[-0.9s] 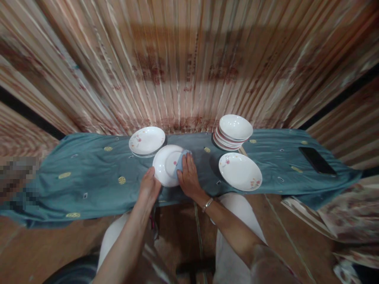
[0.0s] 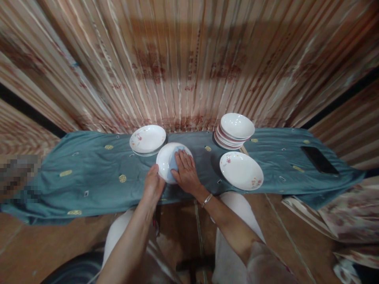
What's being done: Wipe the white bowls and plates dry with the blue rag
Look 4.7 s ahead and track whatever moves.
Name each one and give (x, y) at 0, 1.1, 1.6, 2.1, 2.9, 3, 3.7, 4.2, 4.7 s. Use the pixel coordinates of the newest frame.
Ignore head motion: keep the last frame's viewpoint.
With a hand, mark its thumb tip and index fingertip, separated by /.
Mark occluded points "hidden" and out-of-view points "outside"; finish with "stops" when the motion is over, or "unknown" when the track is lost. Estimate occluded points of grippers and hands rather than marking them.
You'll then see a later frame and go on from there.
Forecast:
white floral plate: (173, 162) hidden (177, 162) (177, 165) (184, 162) (184, 162) (189, 158) (188, 160) (186, 160)
blue rag: (177, 160) (167, 161) (185, 151) (185, 161) (183, 176) (183, 175) (176, 164) (176, 157) (193, 150)
right hand: (172, 171)/(175, 154) (164, 165)/(161, 154) (188, 146)/(184, 142) unknown

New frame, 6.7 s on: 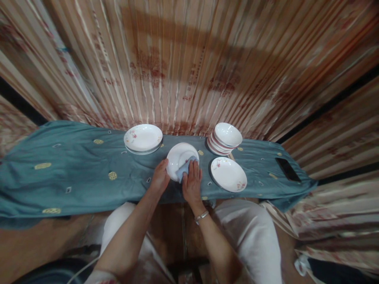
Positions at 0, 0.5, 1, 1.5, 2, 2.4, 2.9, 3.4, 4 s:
white floral plate: (182, 162) (183, 161) (188, 160) (183, 162) (183, 161) (191, 164) (201, 182) (218, 183) (233, 177)
blue rag: (185, 169) (179, 176) (173, 164) (189, 152) (191, 169) (183, 182) (207, 203) (220, 201) (235, 198)
left hand: (170, 158)/(172, 159) (169, 158)/(171, 159) (172, 159)/(172, 161) (171, 159)/(172, 161) (171, 157)/(171, 161) (180, 163)/(179, 170) (204, 199)/(207, 202) (221, 216)/(224, 200) (226, 208)/(227, 188)
right hand: (185, 173)/(191, 160) (178, 186)/(182, 171) (174, 169)/(171, 156) (193, 152)/(193, 144) (191, 170)/(197, 165) (181, 178)/(178, 175) (208, 192)/(203, 190) unknown

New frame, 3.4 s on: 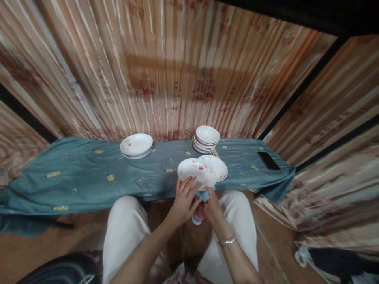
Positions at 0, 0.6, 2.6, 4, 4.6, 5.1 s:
white floral plate: (197, 173) (212, 169) stops
white floral plate: (136, 144) (136, 144) (136, 144) (145, 150) (162, 170) (164, 171)
blue rag: (202, 189) (215, 186) (183, 175) (162, 155) (174, 168) (174, 172)
left hand: (199, 199)/(202, 187) (207, 196)/(207, 178) (182, 177)/(181, 169) (134, 156)/(141, 155) (151, 164)/(156, 167) (151, 163)/(157, 162)

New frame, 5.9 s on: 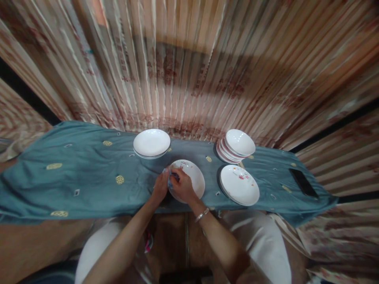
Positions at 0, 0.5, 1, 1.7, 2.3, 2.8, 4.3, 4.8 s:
blue rag: (172, 178) (176, 199) (194, 189) (176, 181) (173, 181) (184, 168) (188, 177) (182, 193)
right hand: (171, 177)/(168, 172) (182, 200)/(173, 196) (200, 186)/(194, 187) (178, 189)/(167, 180) (175, 185)/(167, 178) (187, 169)/(183, 167) (191, 183)/(186, 172) (187, 201)/(180, 191)

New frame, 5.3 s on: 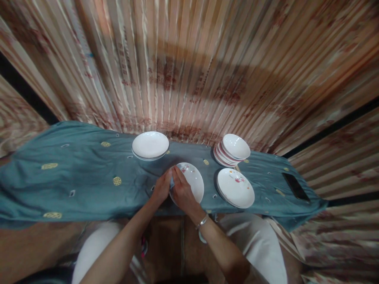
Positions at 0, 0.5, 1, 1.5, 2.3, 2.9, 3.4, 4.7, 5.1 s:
blue rag: (172, 181) (185, 170) (195, 184) (178, 171) (174, 185) (185, 198) (173, 186) (177, 198) (173, 187)
right hand: (175, 185)/(171, 168) (190, 171)/(187, 162) (201, 185)/(196, 179) (181, 174)/(181, 166) (175, 193)/(169, 184) (194, 207)/(186, 200) (174, 194)/(168, 183) (181, 206)/(177, 199) (173, 194)/(169, 183)

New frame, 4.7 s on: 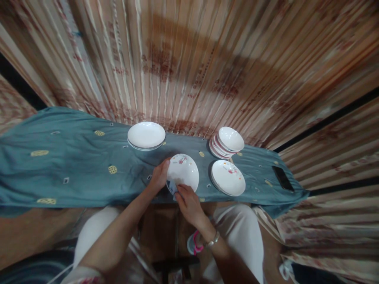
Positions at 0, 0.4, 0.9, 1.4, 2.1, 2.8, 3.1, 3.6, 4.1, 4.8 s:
white floral plate: (182, 174) (183, 175) (182, 178) (181, 177) (183, 175) (182, 177) (182, 176) (182, 177) (183, 177) (173, 155)
blue rag: (172, 187) (169, 176) (171, 158) (191, 167) (174, 190) (179, 165) (187, 178) (182, 190) (192, 165) (152, 154)
left hand: (168, 160)/(175, 159) (168, 161)/(174, 160) (170, 162)/(174, 159) (170, 162)/(174, 160) (169, 161)/(175, 159) (169, 162)/(174, 160) (169, 161)/(174, 159) (166, 162)/(168, 159) (178, 173)/(173, 179) (153, 160)/(159, 162)
right hand: (176, 193)/(172, 188) (169, 182)/(165, 172) (175, 163)/(172, 153) (194, 169)/(193, 164) (179, 197)/(174, 187) (178, 173)/(180, 162) (184, 187)/(186, 176) (184, 198)/(179, 196) (191, 176)/(192, 174) (152, 158)/(153, 146)

